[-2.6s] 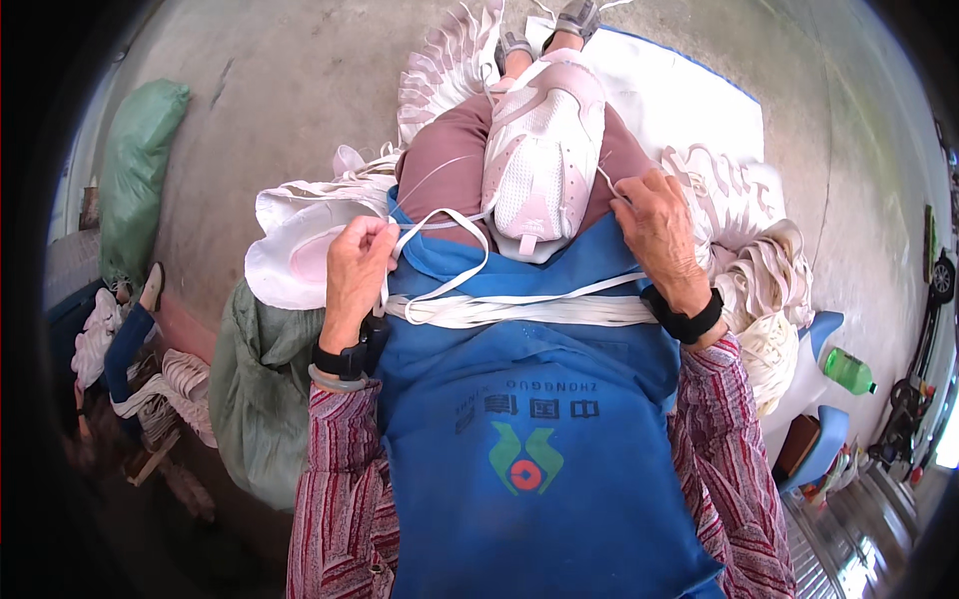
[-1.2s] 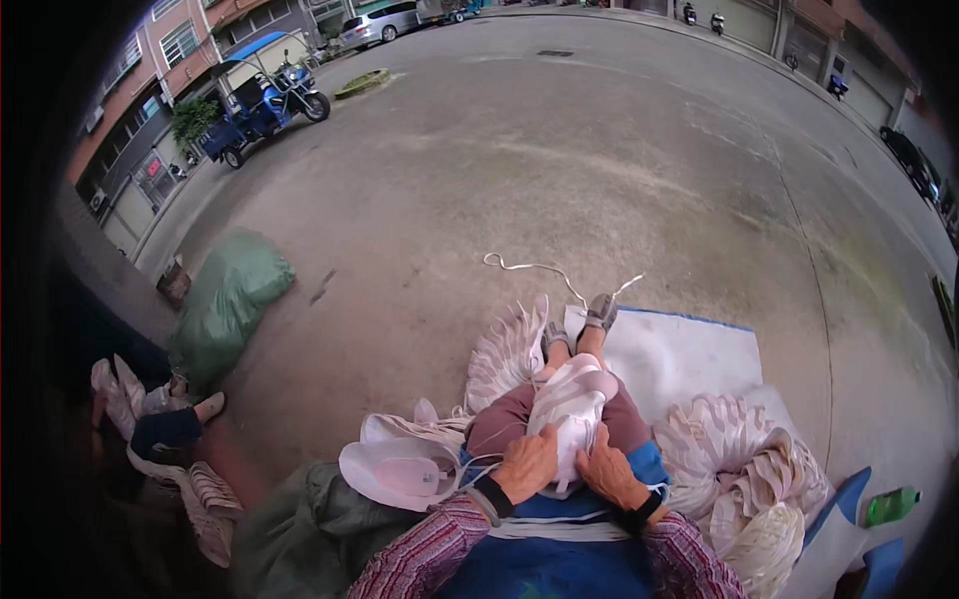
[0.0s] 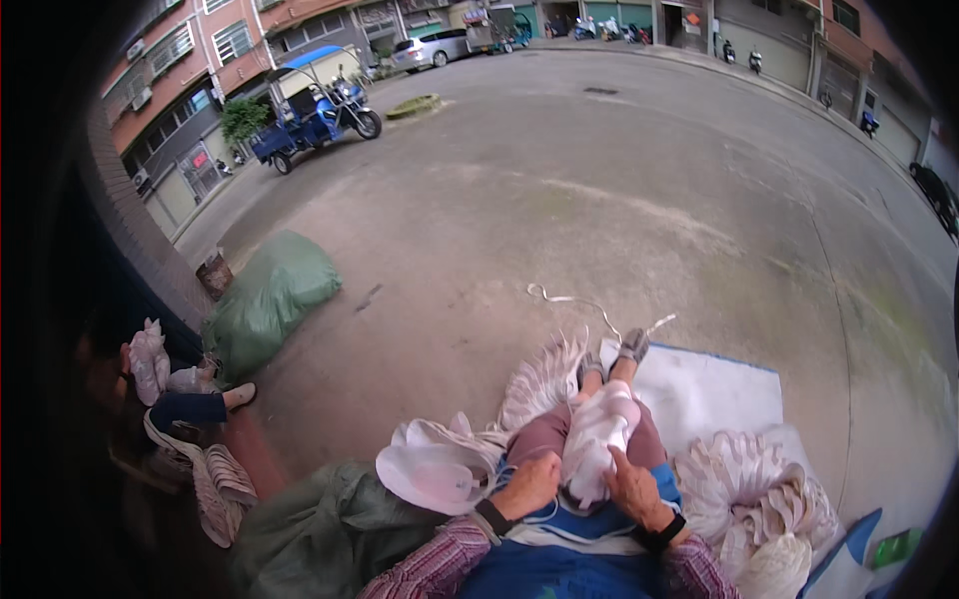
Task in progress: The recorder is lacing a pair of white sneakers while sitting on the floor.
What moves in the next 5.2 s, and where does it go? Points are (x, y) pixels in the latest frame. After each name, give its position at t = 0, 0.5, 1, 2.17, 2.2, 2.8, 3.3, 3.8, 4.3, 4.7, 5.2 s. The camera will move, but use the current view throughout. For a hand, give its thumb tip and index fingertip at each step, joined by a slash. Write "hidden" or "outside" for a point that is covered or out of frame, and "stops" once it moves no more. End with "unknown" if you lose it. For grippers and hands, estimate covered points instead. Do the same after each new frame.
flat white shoelace: (566, 487) (542, 481) (557, 496) (602, 443) stops
left hand: (557, 466)/(555, 460) (526, 458)/(526, 461) (581, 454)/(574, 454) (596, 448)/(586, 444) (596, 448)/(586, 444) (598, 454)/(589, 447) (599, 454)/(590, 446) (597, 456)/(589, 447) (600, 452)/(593, 439) (598, 451)/(600, 441) (589, 456)/(583, 443)
right hand: (609, 474)/(614, 450) (654, 468)/(647, 468) (650, 474)/(656, 466) (621, 448)/(621, 443) (620, 448)/(621, 443) (621, 450)/(620, 447) (622, 452)/(621, 449) (620, 449)/(621, 450) (619, 453)/(618, 459) (618, 448)/(621, 448) (616, 447)/(616, 445)

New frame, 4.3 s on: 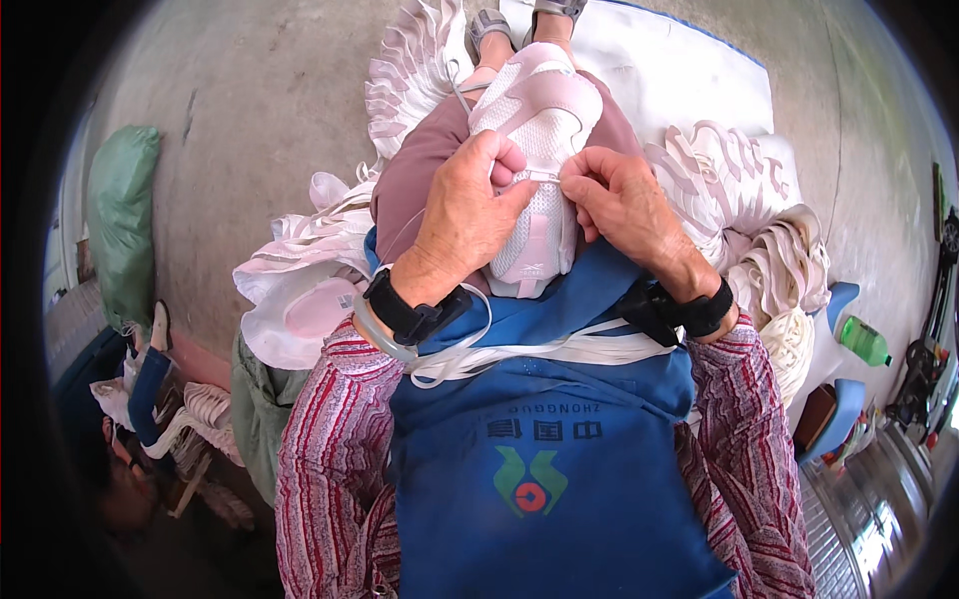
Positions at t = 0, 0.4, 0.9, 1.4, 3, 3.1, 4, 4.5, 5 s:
flat white shoelace: (539, 177) (542, 176) (536, 177) (537, 176) (562, 186) (565, 185) (545, 171) (484, 177) (574, 212)
left hand: (534, 186)/(514, 164) (529, 186)/(528, 167) (514, 198)/(497, 174) (525, 187)/(505, 178) (526, 172)/(534, 158) (525, 175)/(537, 156) (515, 179)/(514, 166) (452, 180)/(444, 166) (430, 176)/(423, 137)
right hand: (571, 184)/(570, 193) (567, 177)/(572, 174) (563, 177)/(562, 171) (574, 177)/(576, 176) (598, 192)/(600, 177) (600, 188)/(603, 174) (601, 181)/(601, 168) (503, 177)/(503, 161) (447, 313)/(454, 304)

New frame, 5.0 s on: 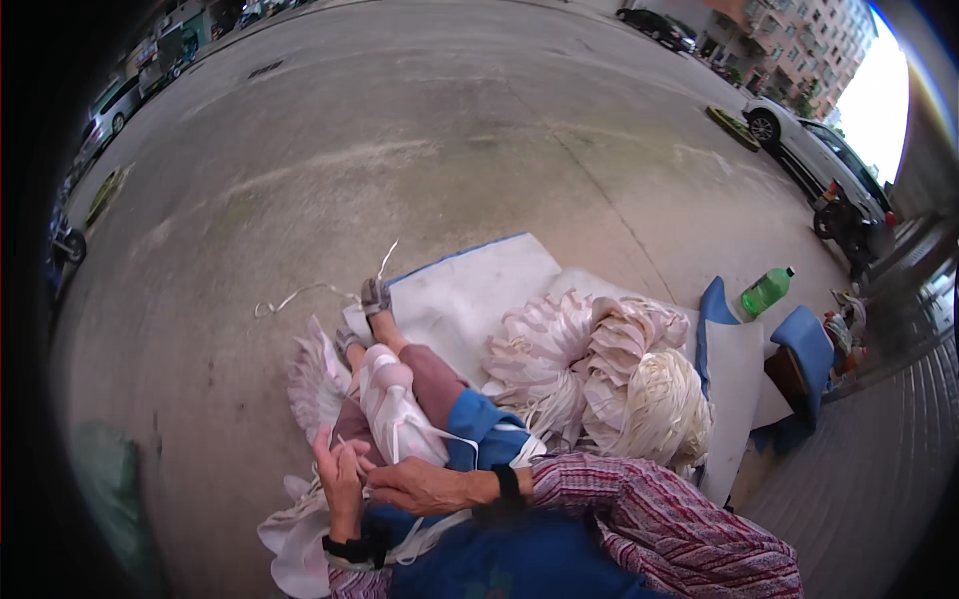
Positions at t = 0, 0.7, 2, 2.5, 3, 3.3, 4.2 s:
white and pink sneaker upper: (396, 407) (396, 407) (396, 407) (398, 418) (395, 439) (396, 432) (396, 424)
flat white shoelace: (420, 428) (403, 489) (269, 513) (292, 518) (302, 523) (281, 526) (287, 543)
left hand: (346, 445)/(336, 428) (381, 478)/(379, 470) unknown
right hand: (380, 499)/(386, 498) (394, 478)/(383, 472) (464, 462)/(447, 443) (435, 496)/(419, 483) (469, 491)/(452, 482) (438, 466)/(435, 444) (428, 479)/(408, 468)

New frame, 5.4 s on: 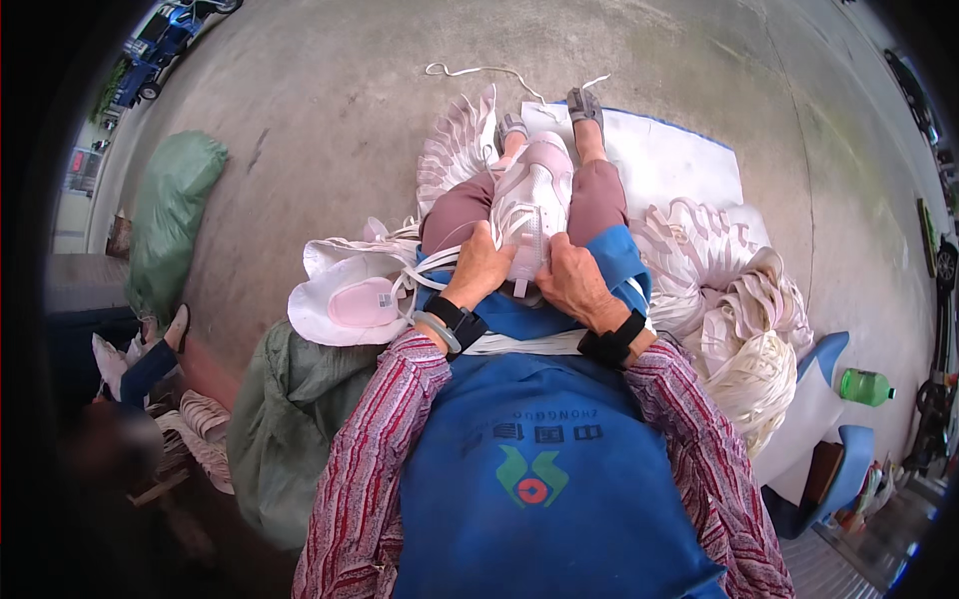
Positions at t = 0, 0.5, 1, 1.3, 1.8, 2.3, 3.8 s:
flat white shoelace: (457, 255) (444, 257) (479, 237) (413, 264) (348, 310) (418, 285) (495, 238)
left hand: (511, 247)/(488, 235) (513, 248)/(492, 239) (485, 213)/(490, 230) (252, 244)/(274, 235) (128, 443)/(133, 451) (265, 338)/(279, 351) (164, 384)/(172, 410)
right hand: (546, 265)/(559, 251) (548, 263)/(562, 251) (567, 259)/(571, 253) (575, 257)/(574, 259) (544, 264)/(544, 244) (546, 248)/(549, 241) (943, 356)/(947, 342)

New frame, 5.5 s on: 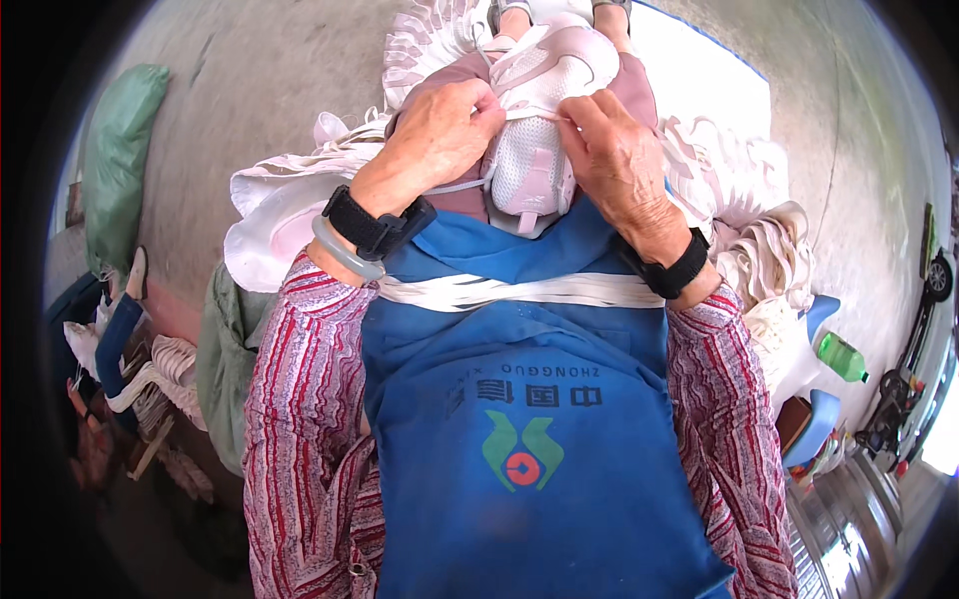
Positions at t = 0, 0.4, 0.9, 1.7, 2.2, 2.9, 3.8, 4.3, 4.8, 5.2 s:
flat white shoelace: (527, 112) (524, 115) (529, 110) (522, 107) (539, 115) (526, 119) (486, 148) (661, 378) (712, 278) (596, 275)
left hand: (498, 113)/(488, 110) (490, 111)/(476, 114) (449, 82)/(457, 67) (492, 125)/(485, 118) (476, 140)/(483, 128) (521, 206)/(535, 214) (605, 269)/(622, 259) (596, 378)/(643, 348) (587, 108)/(618, 140) (527, 137)/(554, 159)
right hand: (569, 126)/(570, 114) (564, 127)/(565, 118) (629, 134)/(619, 112) (561, 121)/(564, 113) (618, 139)/(595, 136) (543, 211)/(538, 199) (632, 195)/(608, 174) unknown

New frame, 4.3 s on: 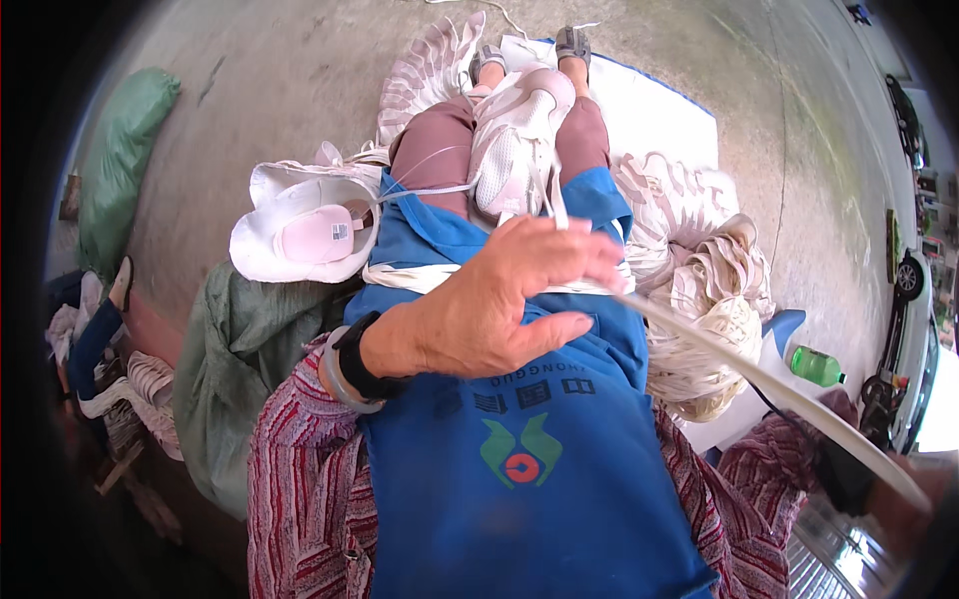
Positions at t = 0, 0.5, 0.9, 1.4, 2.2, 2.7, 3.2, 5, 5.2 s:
flat white shoelace: (629, 297) (659, 234) (567, 250) (538, 252) (536, 245) (535, 247) (657, 204) (518, 135) (514, 132)
left hand: (577, 315)/(611, 281) (554, 134)/(580, 159) (508, 156)/(529, 175) (492, 160)/(508, 189) (451, 135)/(473, 158) (433, 153)/(444, 177) (443, 115)/(477, 118) (451, 159)/(468, 184) (312, 156)/(309, 174)
right hand: (942, 391)/(945, 392) (933, 440)/(938, 435) (730, 227)/(721, 209) (612, 182)/(596, 169) (701, 195)/(681, 185) (755, 234)/(750, 227) (933, 382)/(939, 374) (586, 150)/(576, 163) (620, 162)/(614, 174)

